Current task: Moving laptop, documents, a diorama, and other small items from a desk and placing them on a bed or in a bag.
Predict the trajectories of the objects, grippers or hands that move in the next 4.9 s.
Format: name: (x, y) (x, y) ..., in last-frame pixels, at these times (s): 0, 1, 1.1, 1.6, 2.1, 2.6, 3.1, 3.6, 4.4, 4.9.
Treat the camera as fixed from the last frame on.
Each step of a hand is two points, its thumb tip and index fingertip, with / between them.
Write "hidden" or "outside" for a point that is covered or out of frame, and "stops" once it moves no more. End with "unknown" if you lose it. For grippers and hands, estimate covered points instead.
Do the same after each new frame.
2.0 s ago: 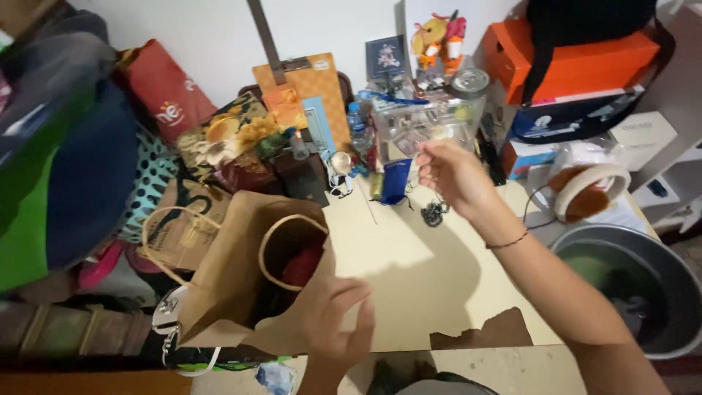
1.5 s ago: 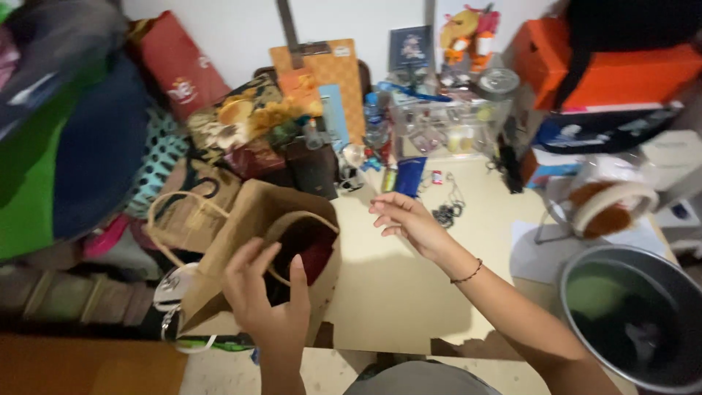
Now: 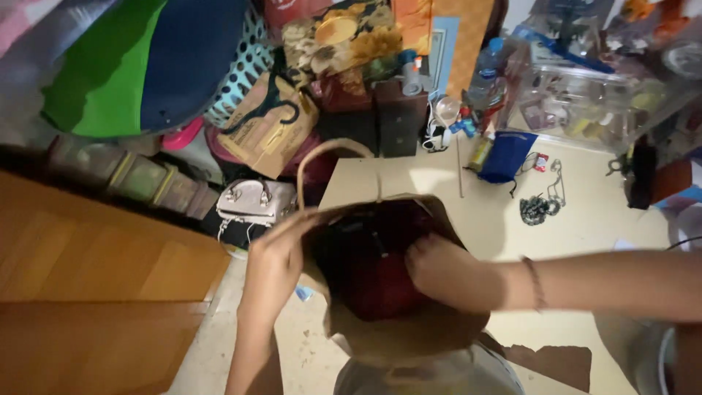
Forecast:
brown Polo paper bag: (393, 280) (400, 266) (399, 268) (378, 243) (389, 260) (313, 227) (276, 200) (327, 205) (261, 293) (212, 365)
left hand: (292, 239)/(312, 216) (339, 246)/(331, 219) (339, 238)/(333, 223) (343, 241)/(334, 226) (319, 205)/(313, 203) (245, 214)/(247, 194) (239, 268)/(227, 261) (311, 237)/(291, 236) (218, 351)/(213, 344) outside
right hand: (433, 285)/(427, 271) (383, 220)/(371, 206) (385, 222)/(373, 208) (390, 262)/(399, 256) (484, 340)/(486, 337) (553, 252)/(546, 245) (506, 240)/(500, 239) (433, 227)/(427, 229) (270, 274)/(272, 288) (195, 353)/(205, 360)

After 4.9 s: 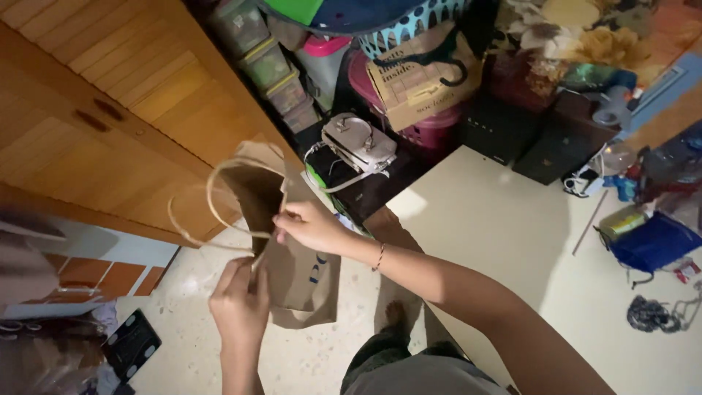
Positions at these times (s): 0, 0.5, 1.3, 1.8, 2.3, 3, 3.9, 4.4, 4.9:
brown Polo paper bag: (283, 236) (266, 200) (272, 156) (250, 173) (261, 226) (285, 180) (392, 198) (419, 195) (418, 194)
small white handbag: (358, 143) (353, 137) (346, 140) (318, 120) (353, 133) (298, 152) stops
left hand: (259, 264)/(253, 263) (233, 218)/(228, 217) (250, 170)/(247, 169) (224, 197)/(220, 194) (228, 250)/(223, 249) (242, 203)/(239, 200) (339, 200)/(342, 197) (371, 198)/(375, 190) (358, 190)/(365, 167)
right hand: (278, 219)/(281, 229) (355, 180)/(363, 161) (366, 149)/(372, 143) (342, 111)/(339, 108) (356, 99)/(357, 97) (369, 161)/(363, 159) (417, 204)/(420, 194) (444, 190)/(451, 179) (398, 219)/(400, 221)

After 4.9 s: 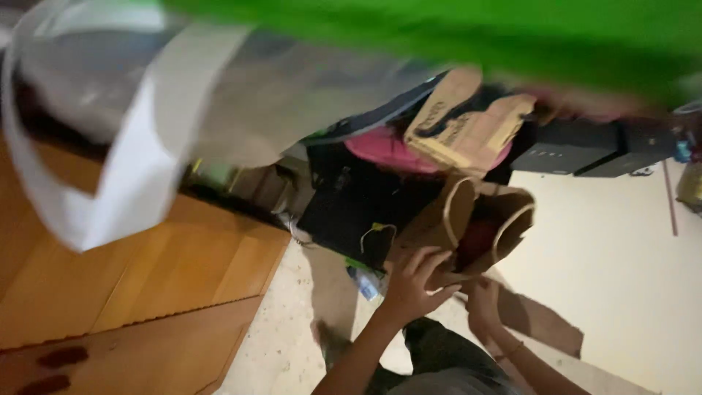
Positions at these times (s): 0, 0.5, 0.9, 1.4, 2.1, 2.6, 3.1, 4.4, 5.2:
brown Polo paper bag: (466, 233) (514, 269) (514, 269) (514, 269) (514, 269) (514, 269) (514, 269) (456, 220) (404, 238)
small white handbag: (316, 238) (316, 238) (316, 238) (273, 236) (254, 265) (282, 276) (344, 224) (347, 192) (347, 192)
left hand: (455, 286)/(446, 252) (340, 234)/(337, 227) (310, 250)/(310, 251) (290, 249)/(273, 228) (271, 256)/(260, 243) (266, 294)/(254, 279) (337, 245)/(340, 239) (430, 262)/(432, 232) (575, 366)/(577, 346)
right hand: (467, 274)/(464, 271) (393, 249)/(388, 244) (333, 259)/(333, 252) (255, 261)/(258, 247) (260, 284)/(267, 268) (318, 286)/(324, 283) (378, 229)/(389, 202) (465, 232)/(491, 228) (558, 336)/(567, 311)

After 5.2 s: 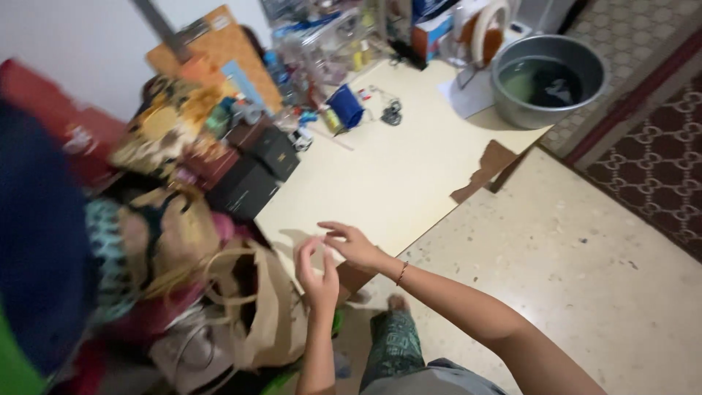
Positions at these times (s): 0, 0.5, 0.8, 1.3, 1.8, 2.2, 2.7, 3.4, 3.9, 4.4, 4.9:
blue drawstring pouch: (346, 106) (346, 106) (346, 106) (352, 125) (352, 139) (357, 148) (348, 154) (318, 176) (324, 177) (321, 177) (317, 177)
thin-framed eyeglasses: hidden hidden hidden (351, 86) (351, 86) (351, 86) (350, 102) (360, 152) (359, 147) (355, 157) (360, 150)
left hand: (324, 247)/(315, 238) (357, 154)/(346, 148) (361, 122)/(351, 108) (344, 114)/(340, 105) (358, 132)/(350, 125) (358, 142)/(351, 136) (346, 151)/(337, 143) (336, 170)/(326, 163) (341, 169)/(336, 164) (341, 172)/(334, 166) (335, 174)/(329, 166)
right hand: (322, 241)/(318, 224) (389, 141)/(385, 138) (389, 115)/(385, 116) (372, 106)/(368, 112) (367, 135)/(358, 127) (362, 119)/(358, 121) (358, 117)/(358, 118) (371, 172)/(368, 171) (352, 162)/(351, 159) (366, 180)/(360, 158) (365, 177)/(355, 177)

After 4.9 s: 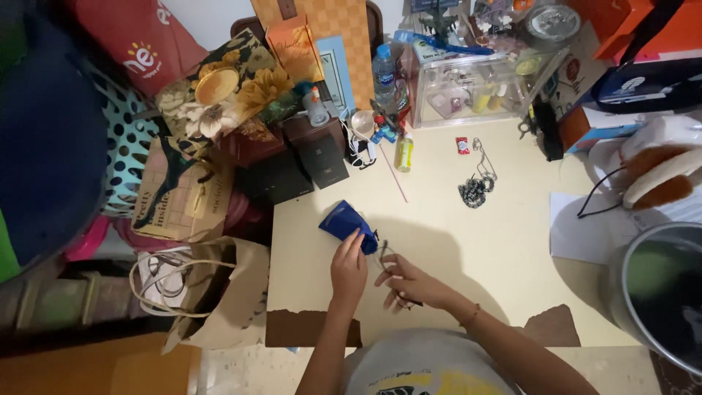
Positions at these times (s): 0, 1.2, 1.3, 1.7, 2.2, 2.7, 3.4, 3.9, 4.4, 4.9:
blue drawstring pouch: (348, 226) (359, 219) (359, 222) (348, 242) (380, 245) (397, 266) (433, 260) (414, 268) (402, 270) (400, 269)
left hand: (361, 248)/(361, 234) (367, 248)/(365, 246) (368, 252)/(365, 250) (370, 248)/(365, 247) (366, 246)/(368, 246) (400, 265)/(386, 244) (413, 258)/(413, 249) (415, 250)/(413, 245) (405, 247)/(399, 240) (404, 245)/(401, 242)
right hand: (388, 278)/(381, 262) (377, 254)/(373, 259) (376, 251)/(376, 260) (383, 247)/(378, 240) (368, 273)/(384, 222) (404, 245)/(398, 250) (439, 244)/(433, 248) (459, 228)/(454, 220) (533, 155)/(559, 140) (538, 161)/(564, 149)

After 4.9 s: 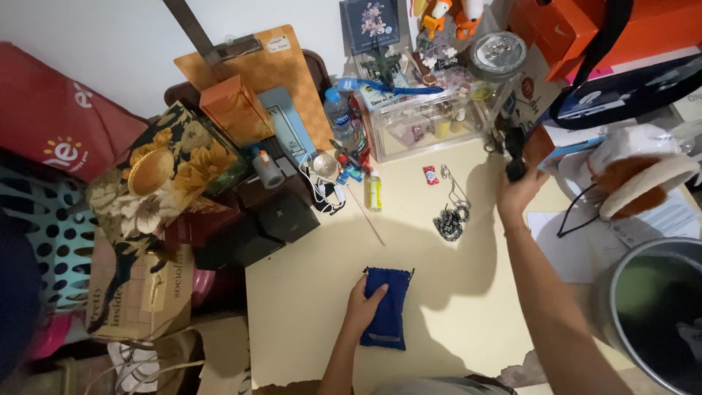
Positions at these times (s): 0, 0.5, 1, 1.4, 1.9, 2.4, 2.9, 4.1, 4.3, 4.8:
blue drawstring pouch: (386, 307) (387, 308) (377, 307) (381, 328) (387, 334) (380, 329) (377, 333) (438, 307) (468, 305) (603, 264)
black sunglasses: (514, 154) (415, 310) (406, 301) (417, 284) (392, 298) hidden hidden hidden hidden hidden
left hand: (386, 282)/(384, 277) (378, 278)/(383, 278) (369, 290)/(365, 279) (366, 306)/(366, 301) (382, 327)/(381, 322) (385, 326)/(381, 321) (348, 298)/(357, 306) (441, 307)/(425, 297) (483, 304)/(463, 292) (589, 216)/(580, 203)
right hand: (505, 172)/(528, 158) (434, 315)/(419, 289) (419, 290)/(413, 277) (443, 272)/(439, 254) (398, 281)/(388, 261) (385, 314)/(375, 308) (395, 301)/(390, 289) (434, 332)/(435, 279) (460, 317)/(463, 287) (610, 264)/(611, 251)

